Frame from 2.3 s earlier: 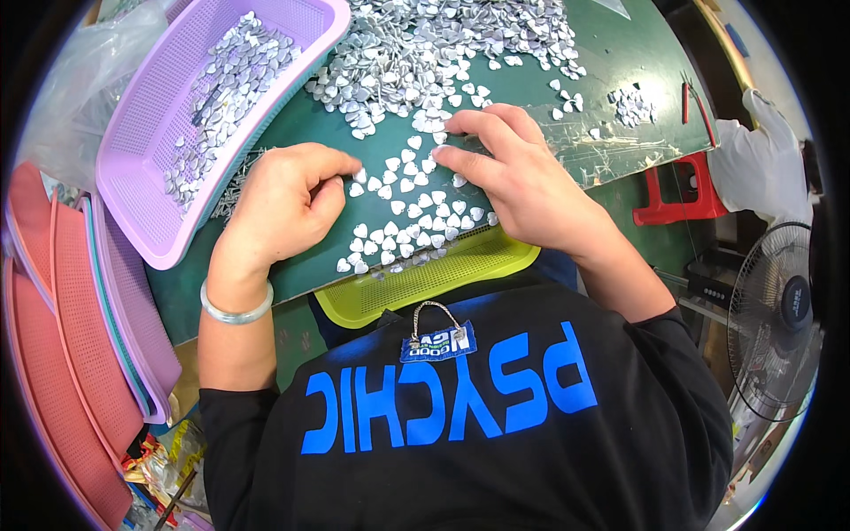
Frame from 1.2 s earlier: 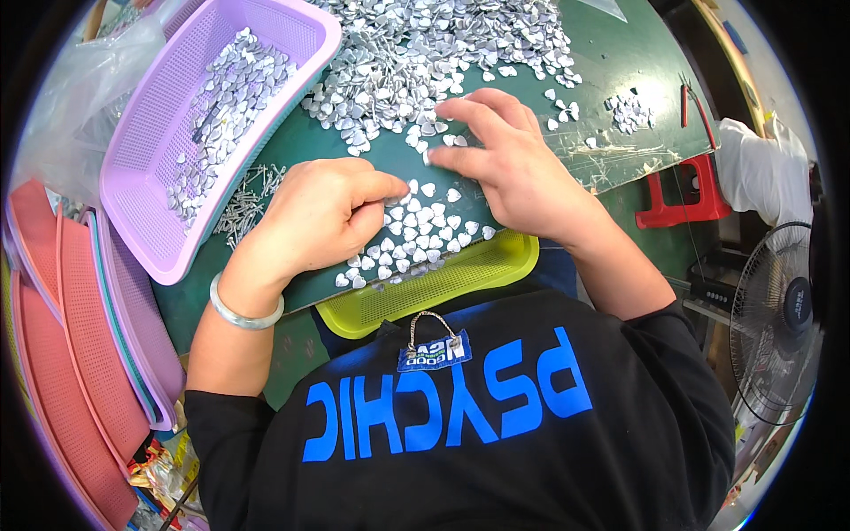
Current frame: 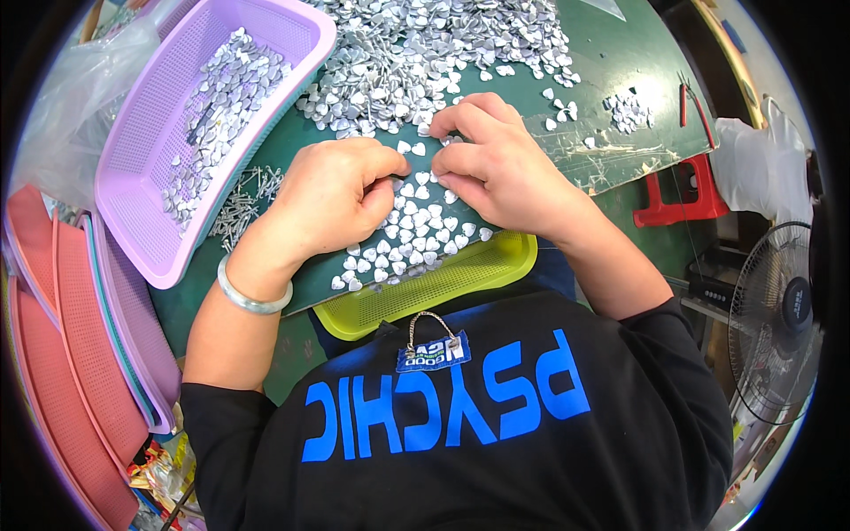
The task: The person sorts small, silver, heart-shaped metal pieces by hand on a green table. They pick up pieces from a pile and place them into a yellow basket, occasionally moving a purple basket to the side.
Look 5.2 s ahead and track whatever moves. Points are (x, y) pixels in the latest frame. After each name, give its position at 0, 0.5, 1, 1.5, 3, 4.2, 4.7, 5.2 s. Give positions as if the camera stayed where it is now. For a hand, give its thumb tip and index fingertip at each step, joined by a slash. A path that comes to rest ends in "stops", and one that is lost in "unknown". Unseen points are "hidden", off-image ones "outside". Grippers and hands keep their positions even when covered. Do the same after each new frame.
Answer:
left hand: (382, 182)/(402, 169) (374, 168)/(391, 147) (398, 161)/(395, 146) (387, 178)/(398, 166) (395, 200)/(399, 192) (410, 145)/(404, 134) (394, 175)/(405, 162) (397, 175)/(397, 159)
right hand: (448, 178)/(444, 168) (454, 180)/(453, 172) (426, 160)/(425, 152) (469, 140)/(461, 128) (484, 180)/(455, 169) (449, 168)/(444, 162) (463, 152)/(451, 146) (457, 178)/(448, 169)

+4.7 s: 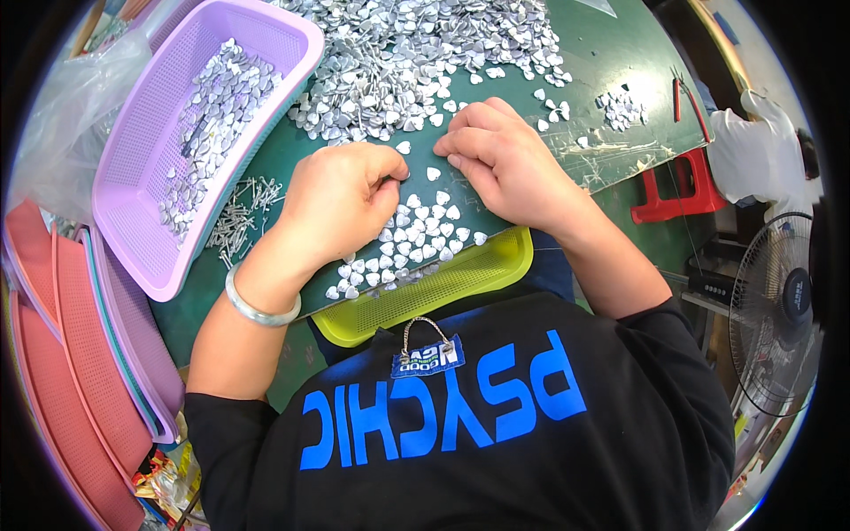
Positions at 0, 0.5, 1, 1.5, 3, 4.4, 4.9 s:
silver heart-shaped piece: (433, 174) (429, 178) (415, 187) (415, 187) (415, 187) hidden hidden
left hand: (388, 181)/(399, 168) (391, 181)/(391, 165) (380, 169)/(374, 169) (364, 143)/(377, 139) (364, 176)/(378, 167) (381, 188)/(398, 173) (410, 171)/(411, 160)
right hand: (456, 157)/(444, 151) (451, 183)/(442, 174) (421, 159)/(415, 146) (443, 135)/(431, 126) (434, 138)/(423, 125) (464, 126)/(442, 115) (458, 120)/(448, 113)

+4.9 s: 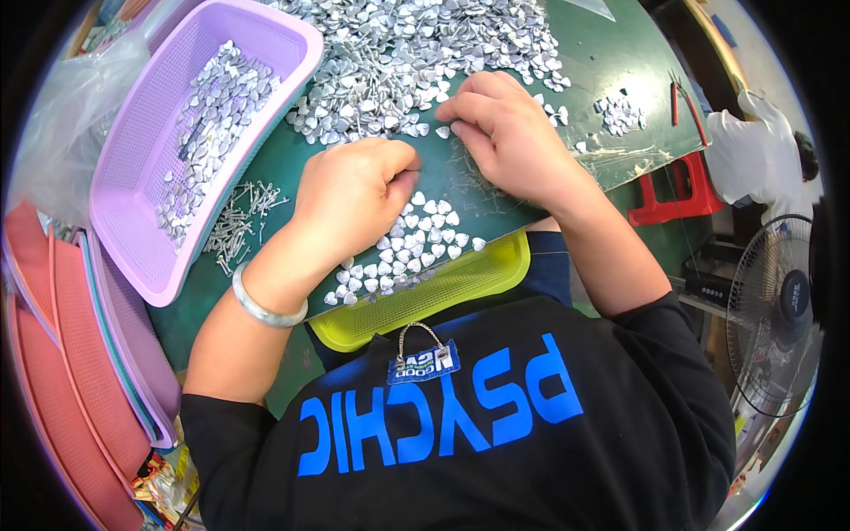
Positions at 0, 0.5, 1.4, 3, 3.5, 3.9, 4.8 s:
silver heart-shaped piece: (442, 131) (439, 147) (431, 173) hidden hidden hidden hidden
left hand: (408, 176)/(409, 165) (386, 179)/(398, 158) (384, 185)/(402, 171) (379, 178)/(381, 153) (382, 176)/(382, 157) (371, 146)/(385, 148) (375, 173)/(386, 156)
right hand: (457, 125)/(447, 117) (449, 147)/(452, 140) (456, 165)/(443, 157) (447, 152)/(438, 142) (442, 163)/(437, 150) (438, 158)/(434, 153) (439, 157)/(422, 154)

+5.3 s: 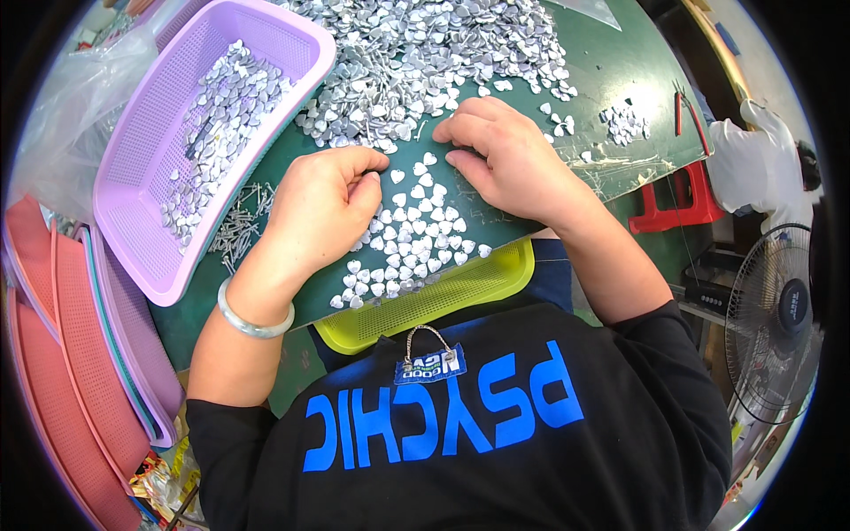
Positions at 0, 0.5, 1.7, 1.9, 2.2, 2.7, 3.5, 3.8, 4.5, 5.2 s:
thin silver metal pin: (420, 130) hidden hidden hidden hidden (302, 183) hidden hidden hidden hidden
left hand: (371, 181)/(382, 164) (347, 170)/(362, 149) (380, 165)/(380, 156) (386, 168)/(386, 153) (390, 168)/(385, 157) (295, 194)/(293, 195) (359, 175)/(360, 163) (358, 171)/(358, 161) (359, 186)/(378, 165) (337, 180)/(351, 165)
right hand: (454, 155)/(441, 141) (424, 156)/(395, 145) (442, 144)/(443, 136) (435, 142)/(437, 134) (423, 152)/(428, 144) (410, 133)/(408, 127) (429, 145)/(419, 137) (431, 145)/(418, 140) (436, 159)/(415, 155) (447, 182)/(417, 182)

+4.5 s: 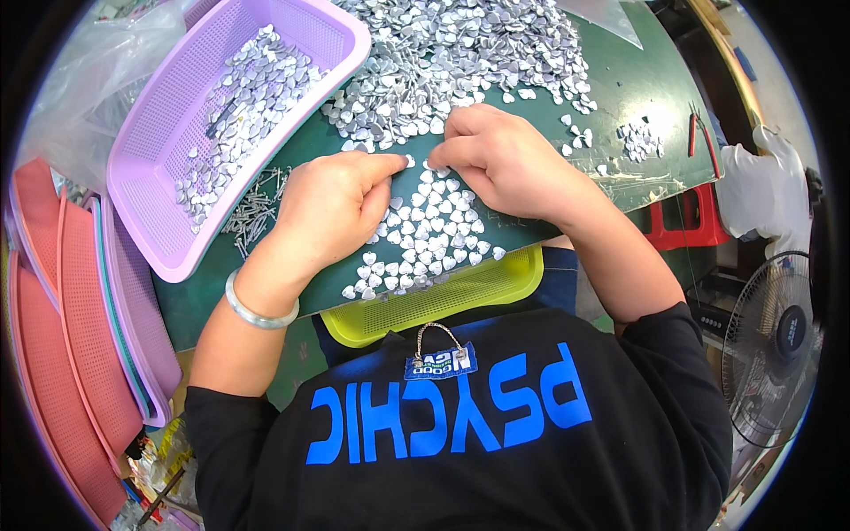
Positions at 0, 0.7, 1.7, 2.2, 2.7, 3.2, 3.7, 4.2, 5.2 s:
left hand: (379, 180)/(399, 161) (357, 172)/(373, 159) (369, 177)/(361, 173) (388, 203)/(384, 199) (382, 187)/(401, 175) (377, 195)/(395, 189) (370, 184)/(388, 171) (389, 174)/(394, 157) (392, 155)/(393, 149)
right hand: (457, 159)/(437, 154) (466, 183)/(437, 180) (449, 181)/(432, 180) (448, 159)/(426, 148) (434, 170)/(423, 157) (448, 170)/(434, 168) (438, 166)/(430, 163) (450, 148)/(440, 146) (451, 149)/(446, 146)

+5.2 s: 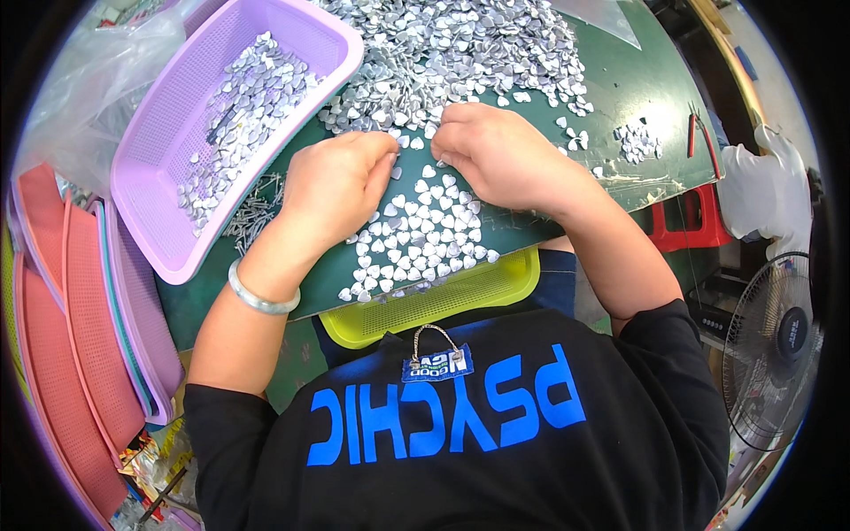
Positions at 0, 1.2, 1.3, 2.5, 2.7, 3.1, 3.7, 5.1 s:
left hand: (389, 159)/(390, 153) (372, 172)/(374, 162) (369, 174)/(372, 163) (375, 181)/(383, 159) (373, 183)/(387, 160) (375, 185)/(389, 169) (371, 183)/(384, 166) (214, 145)/(227, 133)
right hand: (448, 153)/(442, 150) (414, 146)/(416, 143) (422, 148)/(421, 147) (451, 131)/(438, 128) (481, 142)/(455, 136) (474, 152)/(445, 144) (445, 148)/(439, 143) (508, 154)/(507, 141)

